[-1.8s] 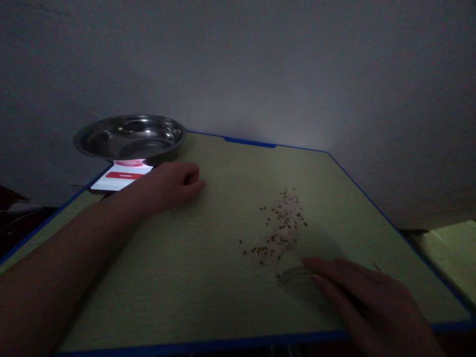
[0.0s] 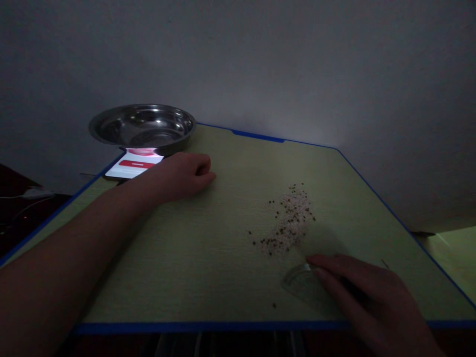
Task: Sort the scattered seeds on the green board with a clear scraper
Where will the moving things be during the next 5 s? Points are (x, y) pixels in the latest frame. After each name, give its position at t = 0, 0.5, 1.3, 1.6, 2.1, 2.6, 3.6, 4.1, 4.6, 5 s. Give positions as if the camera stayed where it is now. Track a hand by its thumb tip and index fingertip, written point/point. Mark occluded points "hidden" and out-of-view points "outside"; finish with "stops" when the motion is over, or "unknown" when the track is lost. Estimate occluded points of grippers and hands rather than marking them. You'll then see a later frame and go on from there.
clear plastic protractor scraper: (304, 282) (297, 293) (284, 240) (298, 249) (274, 282) (270, 278) (269, 299) (262, 297) (243, 298) (293, 240)
pile of mixed seeds and rice grains: (289, 221) (289, 221) (283, 218) (282, 229) (281, 228) (279, 227) (278, 228) (279, 225) (279, 225) (285, 220)
right hand: (319, 274)/(302, 267) (321, 282)/(300, 275) (292, 232)/(286, 230) (313, 242)/(302, 239) (294, 275)/(277, 269) (292, 271)/(275, 266) (292, 294)/(272, 282) (284, 288)/(265, 282) (267, 292)/(249, 279) (308, 236)/(301, 228)

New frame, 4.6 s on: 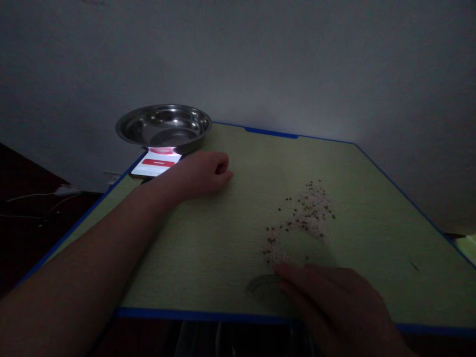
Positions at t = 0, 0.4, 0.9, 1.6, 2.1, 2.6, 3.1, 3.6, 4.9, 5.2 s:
clear plastic protractor scraper: (269, 291) (314, 237) (318, 208) (326, 247) (334, 302) (326, 265) (325, 266) (304, 277) (282, 269) (317, 241)
right hand: (293, 286)/(272, 273) (331, 232)/(322, 225) (322, 198)/(326, 200) (339, 235)/(333, 240) (358, 294)/(338, 295) (342, 252)/(332, 258) (340, 258)/(326, 260) (320, 263)/(307, 269) (304, 266)/(288, 265) (336, 236)/(326, 233)

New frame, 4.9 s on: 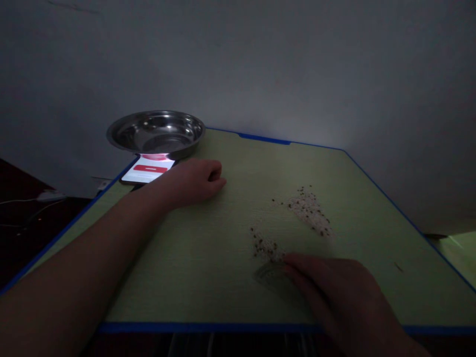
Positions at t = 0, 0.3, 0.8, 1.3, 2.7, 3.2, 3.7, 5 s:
clear plastic protractor scraper: (274, 276) (308, 247) (294, 257) (312, 303) (296, 216) (297, 258) (287, 293) (271, 270)
pile of mixed seeds and rice grains: (299, 220) (296, 218) (300, 218) (304, 219) (297, 210) (303, 214) stops
right hand: (295, 273)/(281, 271) (326, 242)/(317, 238) (306, 243)/(300, 244) (341, 298)/(324, 303) (301, 209)/(305, 212) (316, 250)/(304, 253) (310, 281)/(297, 290) (281, 255)/(275, 257)

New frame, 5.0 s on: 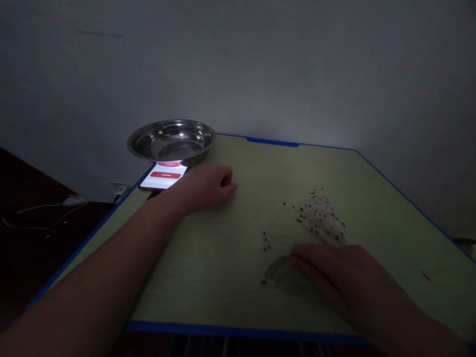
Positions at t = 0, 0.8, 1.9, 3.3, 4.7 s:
clear plastic protractor scraper: (286, 275) (286, 279) (268, 292) (329, 220) (306, 175)
pile of mixed seeds and rice grains: (319, 218) (319, 218) (319, 218) (320, 205) (330, 215)
right hand: (297, 259)/(289, 261) (301, 269)/(289, 268) (293, 285)/(273, 283) (342, 212)/(333, 209) (312, 165)/(306, 162)

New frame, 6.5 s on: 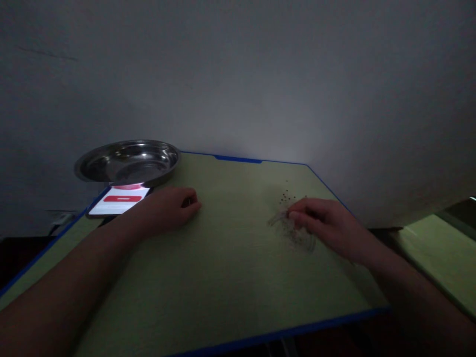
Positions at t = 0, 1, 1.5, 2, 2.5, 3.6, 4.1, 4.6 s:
clear plastic protractor scraper: (290, 225) (279, 182) (276, 171) (287, 183) (255, 180) (234, 210) (230, 247) (236, 306)

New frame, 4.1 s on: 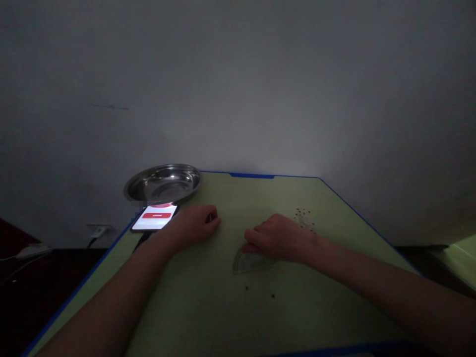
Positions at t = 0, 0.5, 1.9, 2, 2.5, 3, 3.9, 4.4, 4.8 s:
clear plastic protractor scraper: (249, 261) (259, 321) (358, 252) (347, 246) (317, 200) (311, 202) (305, 204) (275, 206) (272, 209)
pile of mixed seeds and rice grains: (305, 222) (305, 222) (305, 222) (305, 222) (305, 222) (305, 222) (305, 222) (307, 234) (301, 236)
right hand: (243, 250)/(253, 241) (246, 301)/(259, 286) (364, 236)/(359, 242) (361, 237)/(354, 240) (327, 194)/(318, 192) (317, 197)/(312, 196) (308, 196)/(306, 201) (279, 199)/(280, 204) (273, 200)/(276, 207)

